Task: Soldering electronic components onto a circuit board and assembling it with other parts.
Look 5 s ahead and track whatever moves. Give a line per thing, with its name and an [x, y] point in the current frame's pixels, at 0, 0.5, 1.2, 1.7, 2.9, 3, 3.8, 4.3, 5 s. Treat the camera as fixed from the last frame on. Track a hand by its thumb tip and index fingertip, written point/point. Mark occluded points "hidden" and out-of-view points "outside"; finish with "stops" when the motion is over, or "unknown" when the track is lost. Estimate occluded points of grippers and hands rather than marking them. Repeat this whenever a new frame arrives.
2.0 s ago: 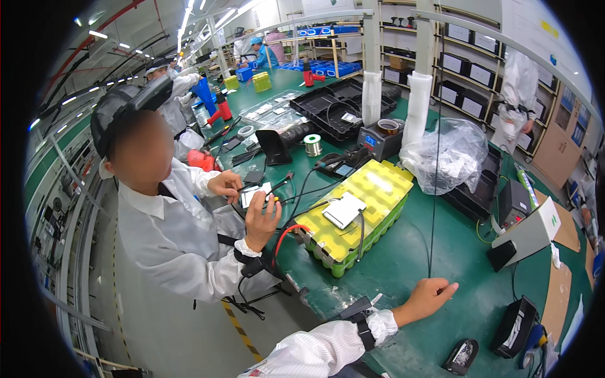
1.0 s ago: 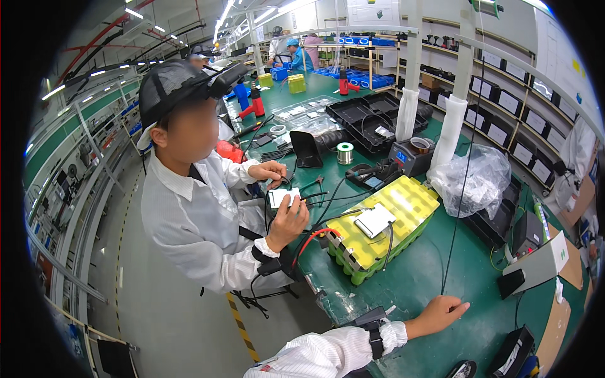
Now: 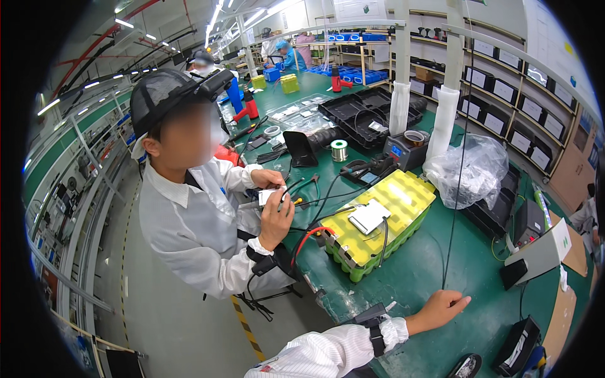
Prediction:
green circuit board with silver plate and black wires: [270, 197] [270, 197] [270, 197] [280, 199] [270, 263] [281, 274] outside outside outside
left hand: [468, 298]/[451, 310] [464, 301]/[460, 302] [301, 276]/[304, 278] [282, 199]/[279, 198] [262, 257]/[268, 254] [271, 269]/[275, 263] [425, 373]/[424, 371] [432, 376]/[427, 369] outside/[426, 374]
right hand: outside outside outside outside outside outside outside outside/[488, 370] outside/[465, 373]

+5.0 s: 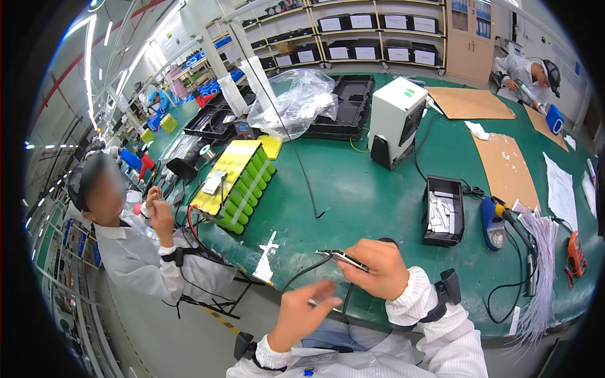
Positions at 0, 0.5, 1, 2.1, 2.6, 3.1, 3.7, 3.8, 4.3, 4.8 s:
green circuit board with silver plate and black wires: [344, 259] [333, 278] [332, 271] [313, 281] [315, 278] [322, 284] [354, 299] stops
left hand: [333, 297]/[325, 277] [296, 274]/[321, 279] [328, 285]/[343, 276] [331, 295]/[308, 273] [330, 290]/[312, 269] [329, 292]/[321, 273] [354, 310]/[354, 293] [354, 309]/[353, 293] [347, 311]/[347, 306] [351, 312]/[349, 306]
right hand: [344, 266]/[345, 257] [358, 275]/[340, 269] [357, 270]/[342, 261] [345, 285]/[328, 270] [344, 284]/[330, 267] [343, 292]/[336, 276] [363, 313]/[364, 298] stops

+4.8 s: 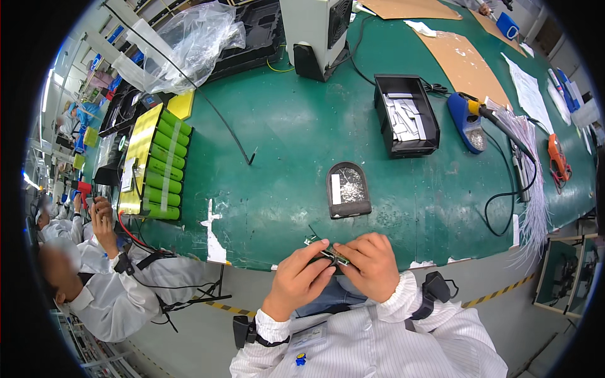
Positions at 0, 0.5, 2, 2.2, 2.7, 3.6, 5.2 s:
soldering iron with dark gray handle: [490, 115] [490, 115] [491, 211] [422, 232] [396, 239] [390, 241] [389, 241]
left hand: [330, 268]/[325, 262] [336, 265]/[332, 260] [344, 263]/[337, 260] [340, 265]/[332, 261] [335, 274]/[329, 269] [336, 274]/[331, 268] unknown
right hand: [345, 264]/[339, 247] [351, 265]/[347, 247] [503, 214]/[507, 203] [445, 232]/[440, 224] [412, 250]/[407, 245] [405, 256]/[401, 248] [406, 257]/[403, 250]

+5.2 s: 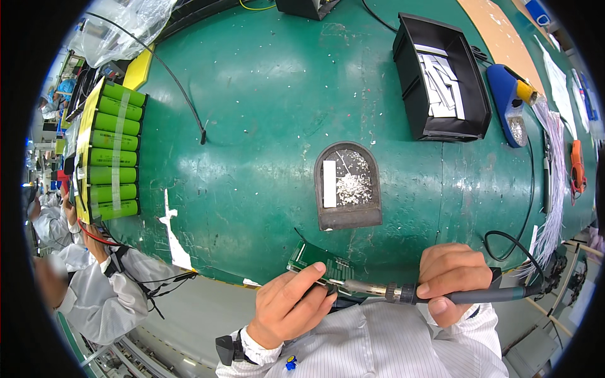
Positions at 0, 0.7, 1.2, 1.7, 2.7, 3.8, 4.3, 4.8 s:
soldering iron with dark gray handle: [408, 294] [409, 294] [409, 296] [409, 295] [409, 295] [415, 292] [415, 292] [421, 291]
right hand: [424, 302]/[421, 290] [425, 303]/[421, 289] [425, 305]/[420, 293] [426, 306]/[420, 293] [425, 304]/[420, 292] [432, 299]/[427, 291] [434, 301]/[427, 291] [441, 299]/[432, 288]

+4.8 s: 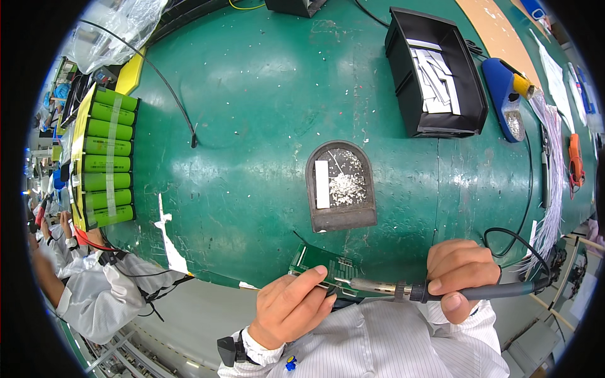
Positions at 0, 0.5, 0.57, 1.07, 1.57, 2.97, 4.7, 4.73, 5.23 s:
soldering iron with dark gray handle: [418, 292] [415, 291] [415, 291] [416, 291] [413, 290] [412, 292] [435, 271] stops
right hand: [438, 301]/[429, 289] [438, 298]/[430, 286] [438, 297]/[430, 287] [439, 297]/[431, 287] [432, 298]/[426, 288] [432, 299]/[425, 290] [462, 289]/[452, 269] stops

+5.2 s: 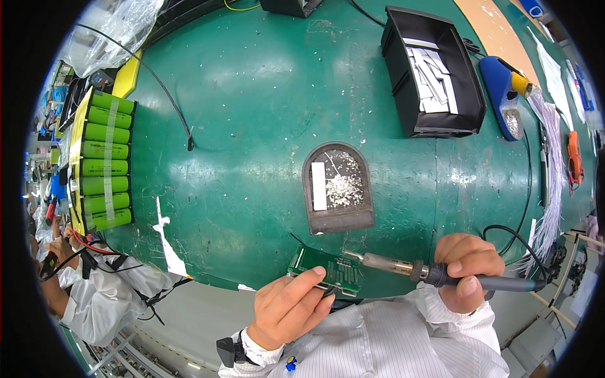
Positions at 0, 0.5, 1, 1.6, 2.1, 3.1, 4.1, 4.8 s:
green circuit board with silver plate and black wires: [325, 272] [324, 269] [319, 259] [325, 265] [315, 303] [297, 326] [240, 254] [207, 248]
soldering iron with dark gray handle: [435, 274] [460, 172] [557, 157] [546, 106] stops
left hand: [328, 295]/[317, 290] [323, 285]/[315, 283] [317, 278]/[310, 274] [332, 279]/[315, 272] [330, 333]/[299, 344] [271, 342]/[241, 340] [189, 278]/[179, 263] [160, 280]/[152, 272]
right hand: [462, 288]/[453, 268] [460, 202]/[471, 168] [559, 174]/[554, 153] [381, 271]/[389, 251] [357, 297]/[359, 304] [325, 327]/[341, 320] [257, 234]/[273, 245] [207, 233]/[220, 233]

